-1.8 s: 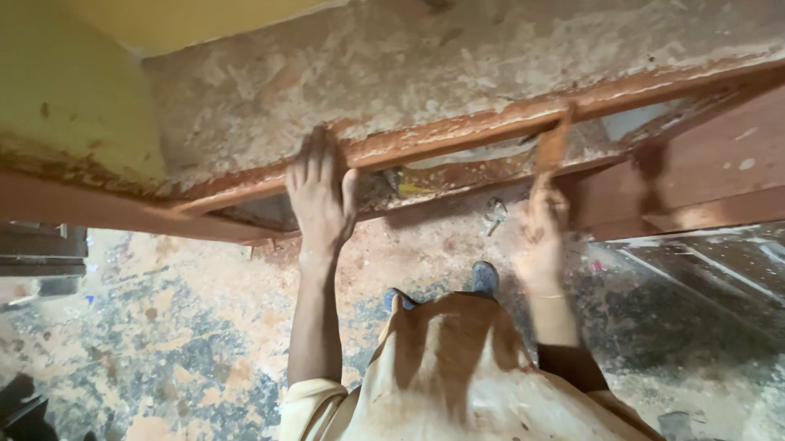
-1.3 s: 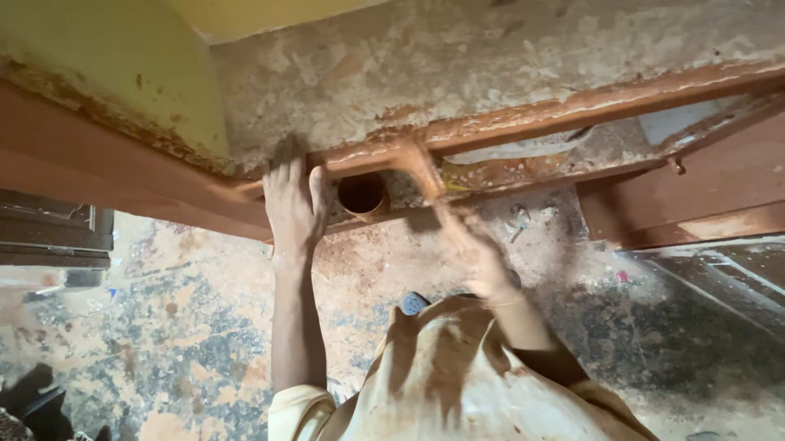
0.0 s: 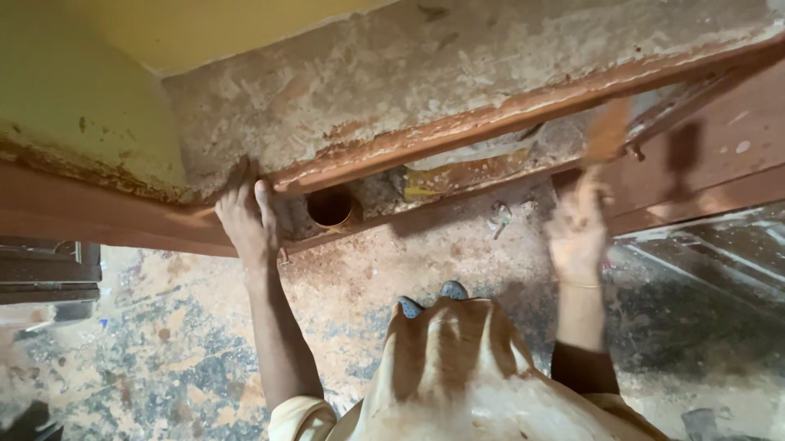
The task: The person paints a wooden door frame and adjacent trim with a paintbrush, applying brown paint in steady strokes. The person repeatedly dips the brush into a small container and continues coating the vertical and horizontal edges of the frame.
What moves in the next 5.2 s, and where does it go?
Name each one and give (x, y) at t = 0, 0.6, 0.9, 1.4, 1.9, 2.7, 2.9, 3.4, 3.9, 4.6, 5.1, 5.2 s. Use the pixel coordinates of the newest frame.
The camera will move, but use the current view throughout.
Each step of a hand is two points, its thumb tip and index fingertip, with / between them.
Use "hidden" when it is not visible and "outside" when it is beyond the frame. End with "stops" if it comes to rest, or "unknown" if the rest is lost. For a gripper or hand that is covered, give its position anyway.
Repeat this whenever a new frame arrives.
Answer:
wide paintbrush coated in brown paint: (599, 157) (529, 163) (637, 168) (298, 250) (458, 197) (423, 197) (497, 203) (263, 257) (287, 272) (116, 310) (268, 261) (271, 261)
left hand: (259, 181)/(253, 159) (258, 173)/(253, 156) (260, 179)/(249, 159) (257, 193)/(249, 165) (256, 203)/(245, 176) (210, 233)/(206, 192) (232, 235)/(224, 197) (288, 285)/(300, 272) (292, 299)/(301, 289) (144, 334)/(123, 315) (266, 307)/(259, 271) (269, 306)/(263, 270)
right hand: (596, 188)/(588, 178) (554, 196)/(533, 186) (633, 187)/(619, 193) (326, 273)/(315, 265) (461, 228)/(452, 232) (437, 226)/(435, 231) (498, 220)/(491, 228) (289, 287)/(279, 270) (354, 199)/(346, 152) (341, 188)/(347, 155) (315, 198)/(312, 164) (304, 210)/(292, 176)

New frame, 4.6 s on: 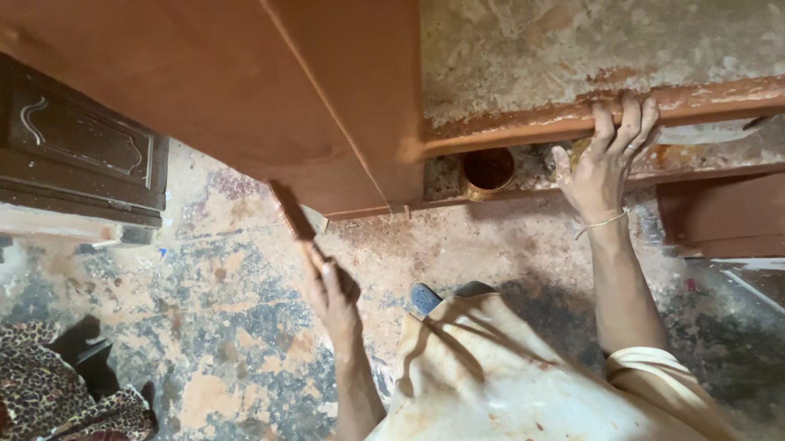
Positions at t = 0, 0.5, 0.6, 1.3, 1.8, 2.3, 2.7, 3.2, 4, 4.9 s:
wide paintbrush coated in brown paint: (304, 233) (476, 211) (478, 211) (377, 156) (397, 219) (340, 158) (393, 226) (392, 168) (464, 178) (457, 175)
left hand: (331, 263)/(305, 239) (468, 259)/(459, 219) (469, 258)/(462, 220) (393, 217)/(371, 181) (403, 248)/(395, 223) (357, 230)/(336, 200) (394, 252)/(388, 234) (399, 236)/(383, 200) (445, 228)/(447, 198) (451, 231)/(441, 202)
right hand: (554, 148)/(598, 110) (534, 152)/(559, 113) (511, 164)/(523, 123) (495, 137)/(503, 115) (497, 132)/(504, 117) (495, 132)/(499, 115) (495, 133)/(500, 115) (499, 131)/(504, 113) (502, 130)/(512, 108) (529, 135)/(537, 98)

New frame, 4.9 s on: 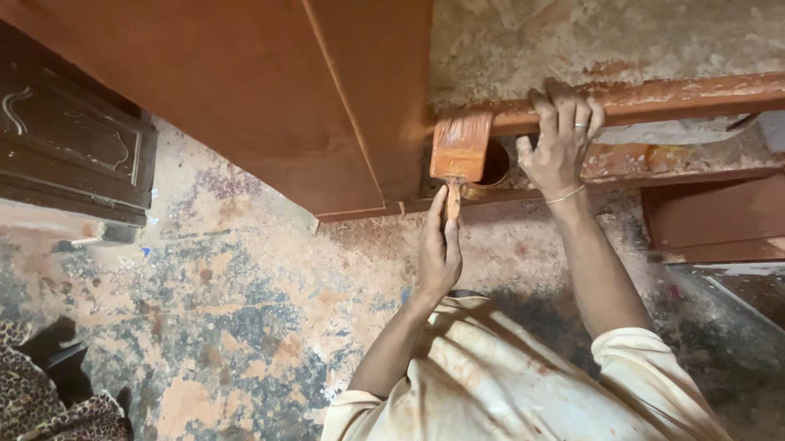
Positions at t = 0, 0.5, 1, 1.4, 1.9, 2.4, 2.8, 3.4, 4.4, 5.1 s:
wide paintbrush coated in brown paint: (456, 169) (446, 197) (415, 208) (448, 171) (338, 204) (466, 185) (343, 202) (471, 182) (395, 218) (402, 148)
left hand: (449, 225)/(439, 196) (444, 244)/(433, 216) (425, 250)/(412, 229) (429, 220)/(435, 188) (360, 250)/(343, 219) (467, 237)/(456, 195) (374, 235)/(340, 208) (472, 232)/(463, 190) (402, 249)/(392, 219) (408, 214)/(390, 174)

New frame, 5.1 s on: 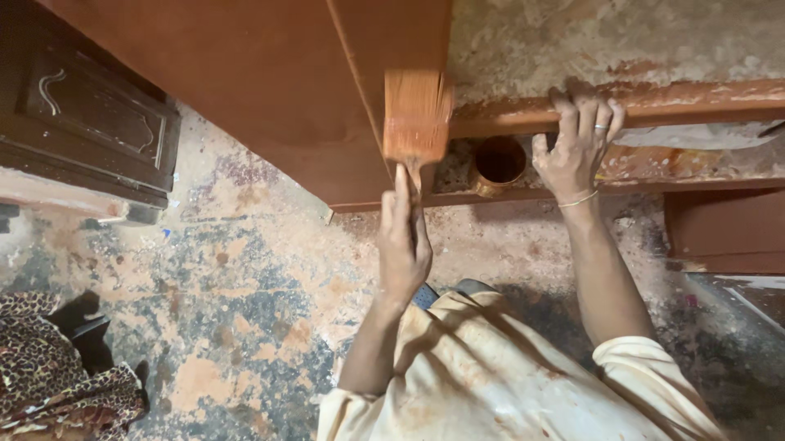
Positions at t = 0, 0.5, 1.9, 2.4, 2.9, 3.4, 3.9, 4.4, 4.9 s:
wide paintbrush coated in brown paint: (415, 146) (432, 184) (466, 217) (490, 177) (681, 166) (520, 177) (509, 181) (470, 178) (425, 190)
left hand: (416, 212)/(401, 171) (437, 236)/(422, 204) (429, 269)/(433, 245) (435, 245)/(433, 227) (403, 174)/(374, 140) (398, 173)/(372, 137) (397, 173)/(373, 136) (387, 173)/(368, 136) (369, 173)/(358, 136)
right hand: (543, 131)/(558, 100) (536, 134)/(553, 99) (447, 250)/(450, 233) (492, 219)/(491, 204) (646, 200)/(658, 191) (513, 226)/(529, 190) (500, 225)/(515, 194) (469, 223)/(477, 191) (431, 240)/(432, 206)

